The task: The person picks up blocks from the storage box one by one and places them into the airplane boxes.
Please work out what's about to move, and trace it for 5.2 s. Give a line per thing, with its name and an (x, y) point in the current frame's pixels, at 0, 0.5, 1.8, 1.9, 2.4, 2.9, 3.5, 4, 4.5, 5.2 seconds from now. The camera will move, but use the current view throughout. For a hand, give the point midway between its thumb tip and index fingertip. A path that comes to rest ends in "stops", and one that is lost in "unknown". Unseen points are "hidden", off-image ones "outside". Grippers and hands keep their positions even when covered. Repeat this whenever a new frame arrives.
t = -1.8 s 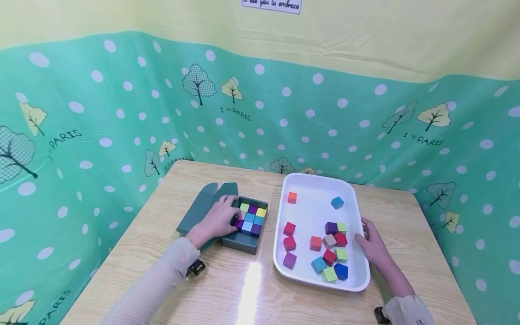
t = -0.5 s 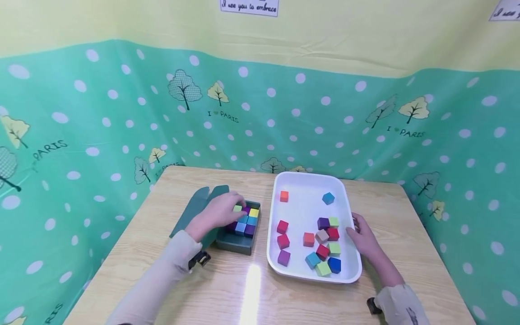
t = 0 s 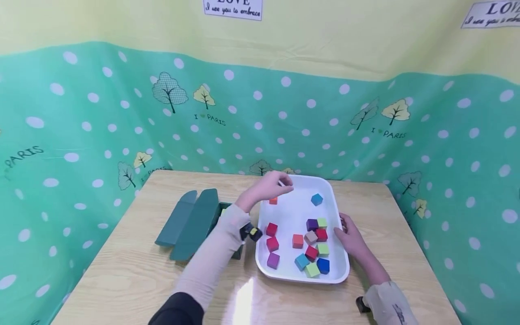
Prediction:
light blue cube: (317, 200) (317, 200) (297, 191) (289, 193) (247, 215) (231, 231) (232, 237) (234, 239) (235, 241) (237, 242)
left hand: (290, 190) (310, 194) (295, 194) (288, 195) (245, 219) (229, 235) (230, 240) (231, 242) stops

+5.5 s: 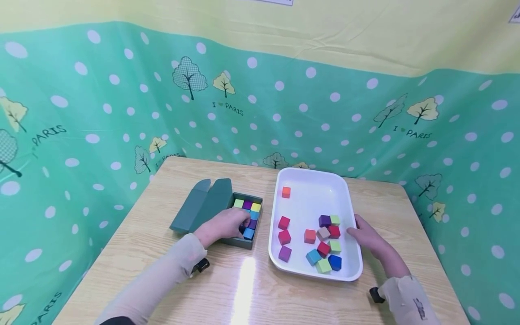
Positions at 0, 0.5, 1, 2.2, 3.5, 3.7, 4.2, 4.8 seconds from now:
left hand: (242, 236) (240, 238) (238, 238) (240, 236) (299, 208) (315, 214) (323, 222) (322, 220)

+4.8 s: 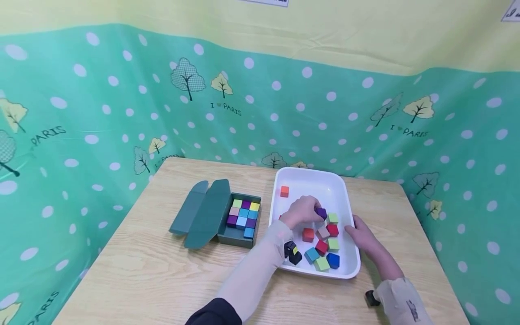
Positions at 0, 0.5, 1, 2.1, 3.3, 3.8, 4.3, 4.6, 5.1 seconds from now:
dark purple cube: (321, 214) (287, 205) (244, 216) (239, 227) stops
left hand: (320, 218) (287, 209) (243, 220) (237, 231) (236, 234) (234, 234) (235, 234) (236, 233) (262, 222)

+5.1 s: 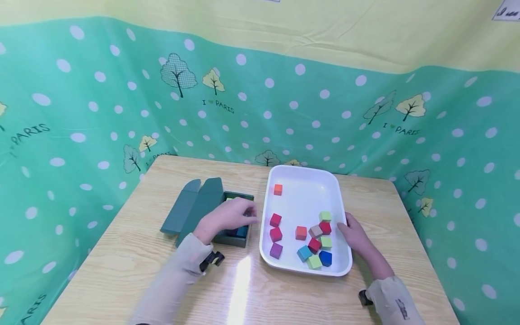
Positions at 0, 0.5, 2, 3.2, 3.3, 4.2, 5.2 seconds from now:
light green cube: (325, 217) (325, 217) (321, 204) (220, 210) (221, 212) (221, 225) (224, 226)
left hand: (255, 221) (317, 208) (319, 209) (220, 213) (218, 215) (218, 229) (223, 228)

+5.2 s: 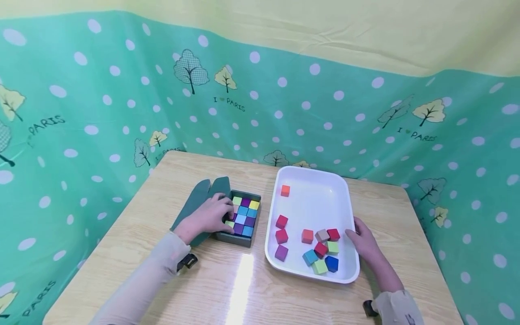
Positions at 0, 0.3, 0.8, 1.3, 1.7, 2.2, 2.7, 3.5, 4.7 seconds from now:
red cube: (333, 235) (333, 235) (333, 235) (333, 235) (333, 235) (335, 227) (330, 209) (247, 192) (253, 202)
left hand: (229, 227) (239, 205) (307, 212) (337, 234) (333, 238) (333, 235) (330, 215) (247, 196) (251, 205)

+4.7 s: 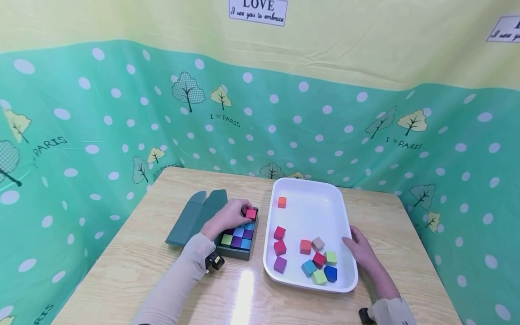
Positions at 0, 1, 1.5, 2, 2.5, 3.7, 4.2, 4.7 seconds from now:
tan wooden cube: (318, 244) (318, 244) (318, 244) (318, 244) (319, 241) (249, 208) (241, 209) (243, 212)
left hand: (249, 217) (252, 209) (300, 219) (320, 244) (320, 246) (249, 212) (241, 212) (240, 214)

